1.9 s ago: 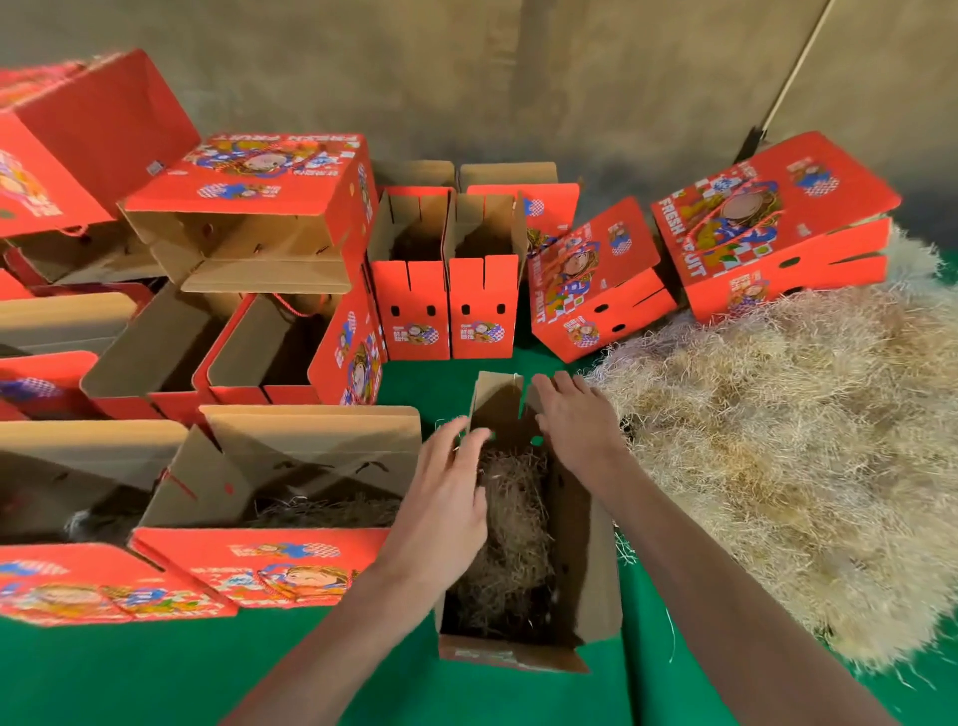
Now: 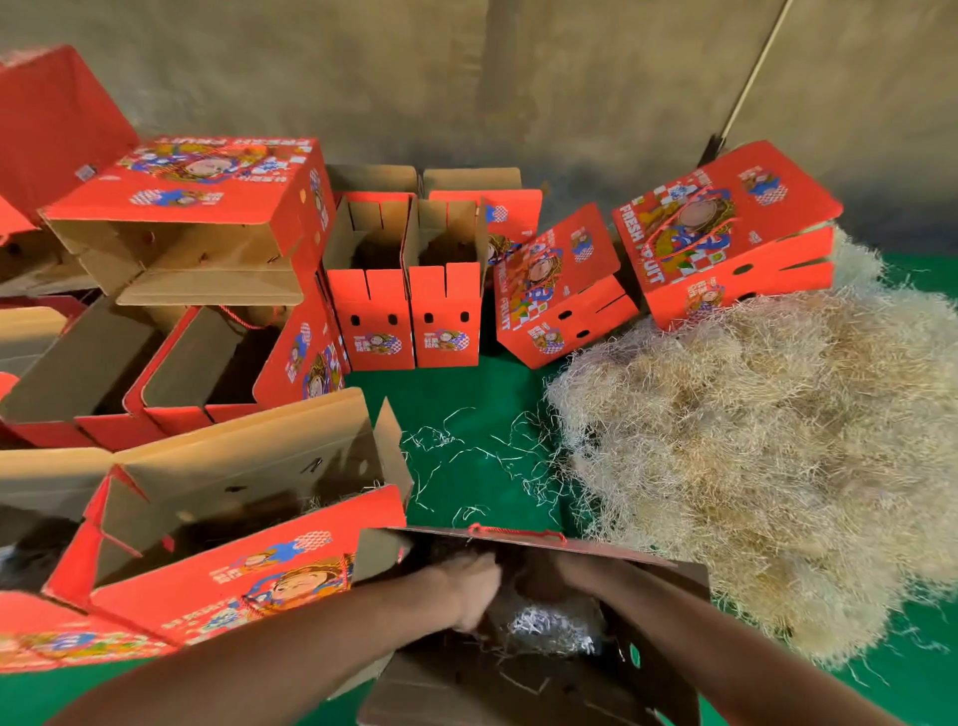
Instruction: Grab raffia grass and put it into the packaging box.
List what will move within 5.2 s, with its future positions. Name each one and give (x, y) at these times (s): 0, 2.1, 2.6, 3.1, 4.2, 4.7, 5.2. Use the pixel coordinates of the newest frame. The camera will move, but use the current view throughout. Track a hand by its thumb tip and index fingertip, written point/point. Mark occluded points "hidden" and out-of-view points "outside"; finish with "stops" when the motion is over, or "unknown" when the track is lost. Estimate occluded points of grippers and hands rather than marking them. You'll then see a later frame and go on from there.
red fruit gift box: (531, 629) (526, 556) (520, 541) stops
bunch of raffia grass: (531, 614) (499, 547) (506, 557) (497, 544) (488, 553) stops
left hand: (466, 605)/(485, 560) (454, 552)/(461, 540) (440, 574)/(441, 551) (452, 585)/(456, 561) (428, 571)/(427, 565) (446, 552)/(470, 539) (430, 558)/(438, 537)
right hand: (524, 580)/(525, 568) (528, 536)/(514, 525) unknown

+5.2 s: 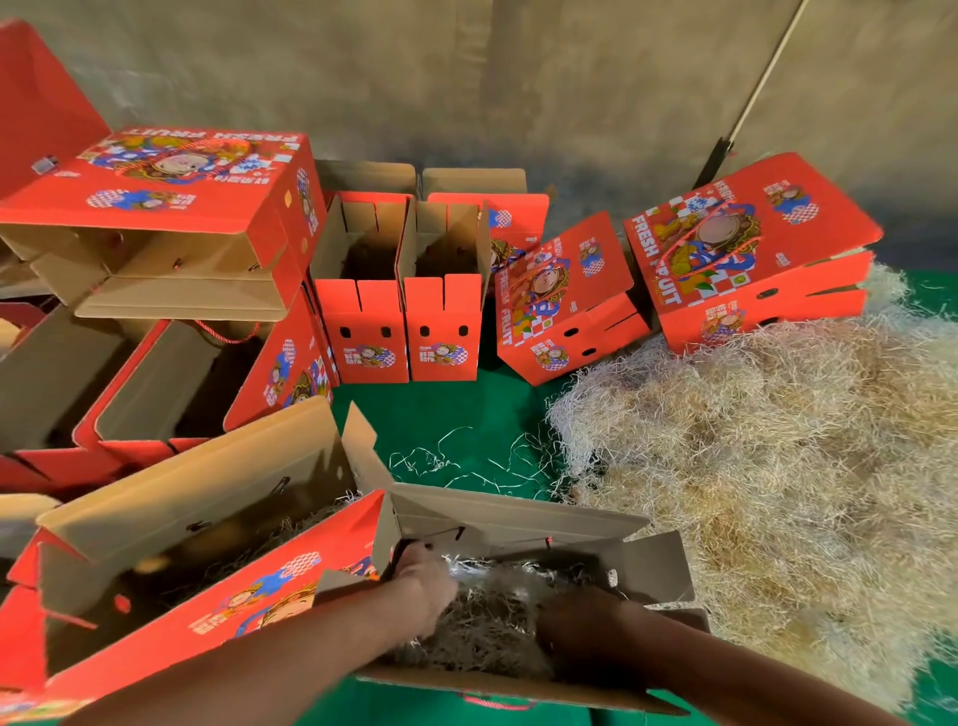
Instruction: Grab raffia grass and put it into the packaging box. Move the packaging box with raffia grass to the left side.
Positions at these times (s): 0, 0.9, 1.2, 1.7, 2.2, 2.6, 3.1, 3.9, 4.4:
red fruit gift box: (516, 599) (516, 599) (516, 599) (517, 619) (480, 662) (414, 681) outside outside outside
bunch of raffia grass: (486, 617) (500, 655) outside stops
red fruit gift box: (213, 551) (213, 551) (213, 551) (223, 576) (236, 558) (168, 587) stops
red fruit gift box: (15, 561) (15, 561) (15, 561) (15, 561) (15, 561) (15, 561) (15, 561) (15, 561) outside
left hand: (418, 605)/(428, 578) (450, 634)/(441, 617) (468, 562)/(470, 561) (252, 599)/(272, 525) (232, 562)/(264, 531) (223, 568)/(263, 538) (314, 598)/(327, 582) outside outside
right hand: (557, 643)/(561, 631) (557, 598)/(534, 582) (571, 549)/(554, 524) (529, 522)/(517, 469) (487, 554)/(479, 537) (444, 563)/(435, 520) (493, 616)/(506, 617) (328, 650)/(346, 645) (329, 654)/(314, 615)

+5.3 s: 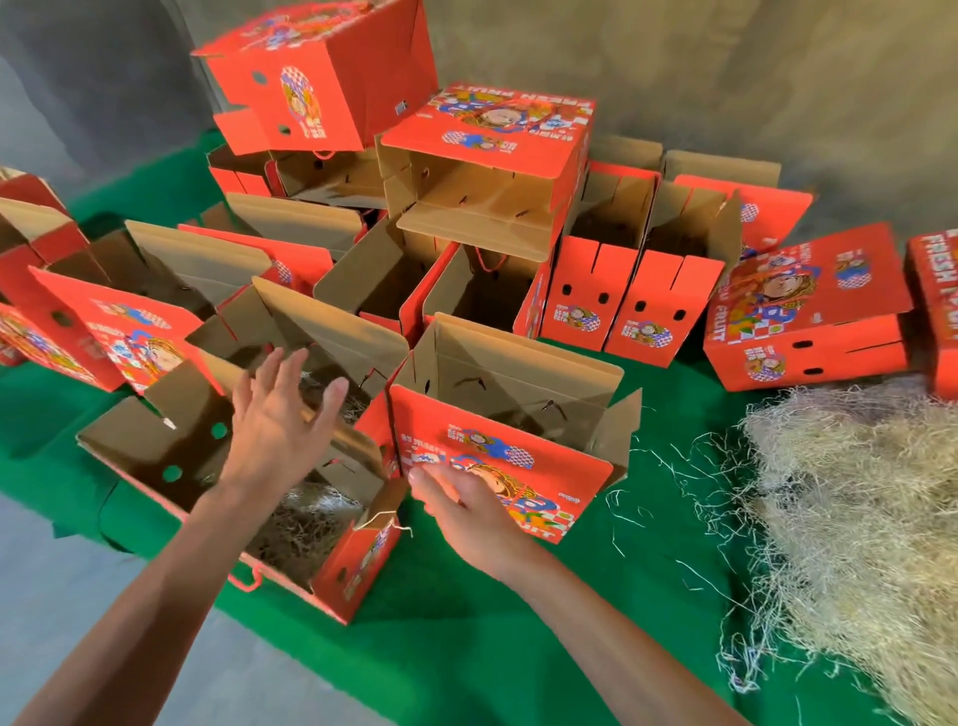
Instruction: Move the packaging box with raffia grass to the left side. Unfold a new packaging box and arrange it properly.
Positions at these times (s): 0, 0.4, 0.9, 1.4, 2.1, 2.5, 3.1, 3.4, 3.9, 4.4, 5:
red fruit gift box: (506, 431) (506, 431) (481, 420) (465, 423) (427, 409) stops
red fruit gift box: (808, 310) (808, 310) (808, 310) (808, 310) (808, 310) (808, 310) (811, 298) (845, 312) (747, 410) (710, 501) (701, 558)
left hand: (342, 381)/(304, 357) (431, 443)/(392, 391) (367, 430)/(364, 395) (377, 405)/(356, 394) (712, 333)/(698, 322) (792, 292)/(784, 278) (809, 283)/(800, 277) (846, 254)/(818, 254) (743, 263)/(692, 262) (655, 396)/(667, 370) (619, 472)/(622, 445)
right hand: (410, 476)/(408, 474) (626, 400)/(677, 381) (575, 441)/(570, 409) (572, 424)/(551, 423) (769, 347)/(765, 349) (886, 312)/(900, 322) (888, 286)/(875, 302) (912, 266)/(911, 296) (865, 425)/(856, 433) outside/(888, 544) (895, 595)/(897, 606)

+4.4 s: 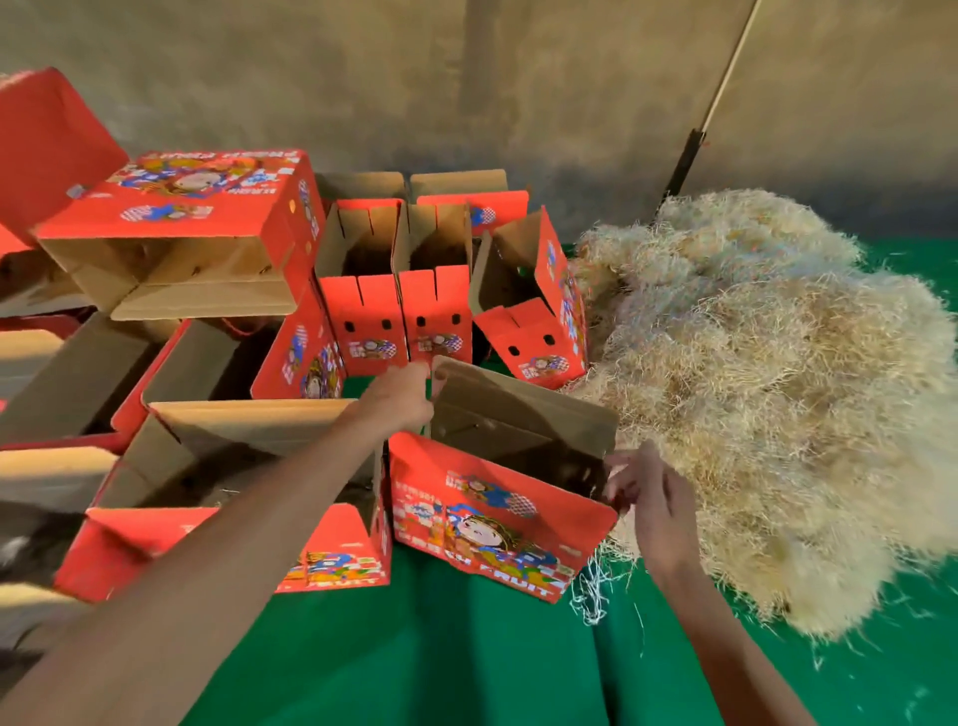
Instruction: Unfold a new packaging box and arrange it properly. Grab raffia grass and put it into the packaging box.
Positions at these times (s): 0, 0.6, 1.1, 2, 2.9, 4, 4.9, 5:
red fruit gift box: (501, 479) (510, 534) (501, 549) (509, 530) stops
bunch of raffia grass: hidden hidden hidden hidden (630, 223) (501, 456) (503, 536) (508, 536)
left hand: (421, 408)/(429, 379) (402, 493)/(401, 466) (526, 463)/(518, 452) (639, 363)/(631, 366) (553, 232)/(554, 260) (481, 459)/(475, 434) (412, 533)/(385, 532) (430, 527)/(389, 526)
right hand: (643, 446)/(607, 461) (636, 495)/(637, 504) (622, 449)/(615, 478) (722, 335)/(765, 302) (648, 184)/(667, 196) (521, 448)/(526, 415) (583, 483)/(586, 482) (581, 483)/(590, 467)

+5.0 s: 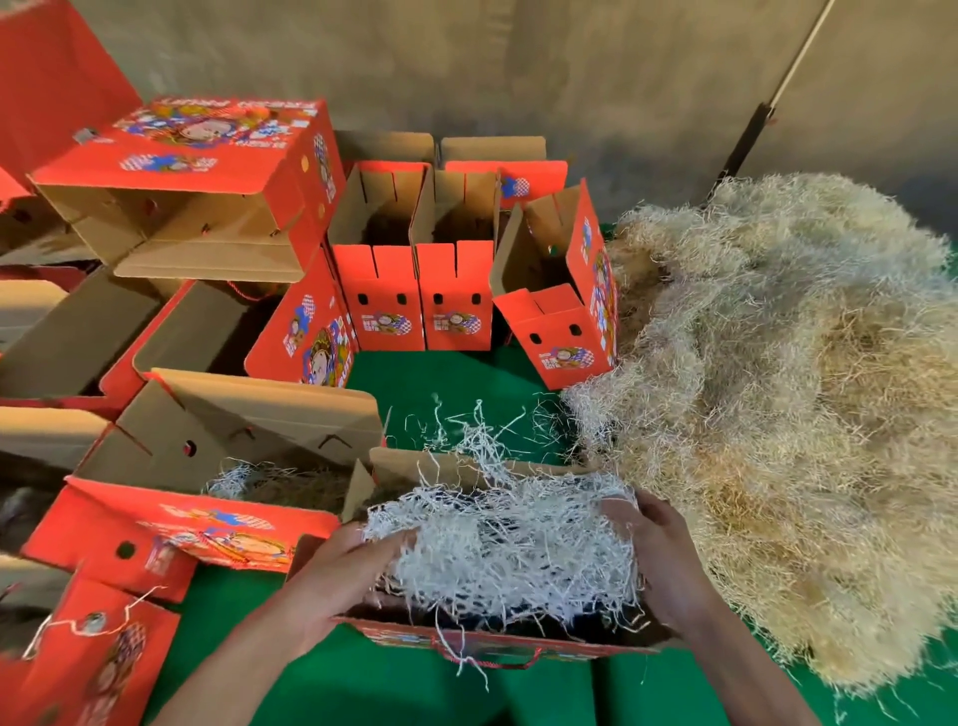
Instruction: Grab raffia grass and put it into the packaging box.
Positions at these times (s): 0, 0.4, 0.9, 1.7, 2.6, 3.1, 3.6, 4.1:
left hand: (419, 530)/(380, 519) (514, 533)/(470, 481) (445, 513)/(401, 494) (452, 538)/(422, 492) (422, 548)/(408, 494) (512, 549)/(510, 504) (479, 549)/(487, 545) (452, 563)/(468, 533)
right hand: (591, 500)/(605, 479) (541, 566)/(534, 510) (555, 533)/(567, 523) (611, 536)/(621, 544) (562, 533)/(572, 506) (515, 536)/(508, 538) (503, 559)/(493, 512) (527, 571)/(536, 566)

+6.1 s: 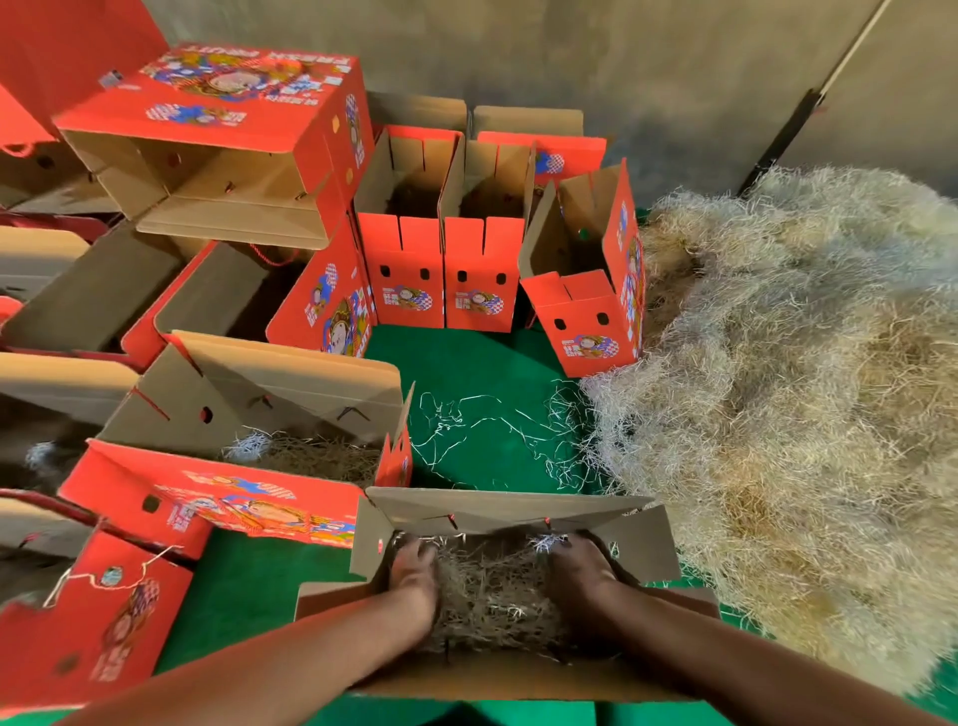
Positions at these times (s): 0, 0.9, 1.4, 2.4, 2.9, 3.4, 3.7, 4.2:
left hand: (444, 589)/(473, 570) (402, 640)/(416, 605) (410, 622)/(414, 581) (440, 577)/(479, 550) unknown
right hand: (553, 581)/(547, 557) (529, 602)/(521, 581) (535, 583)/(528, 562) (534, 596)/(512, 576) unknown

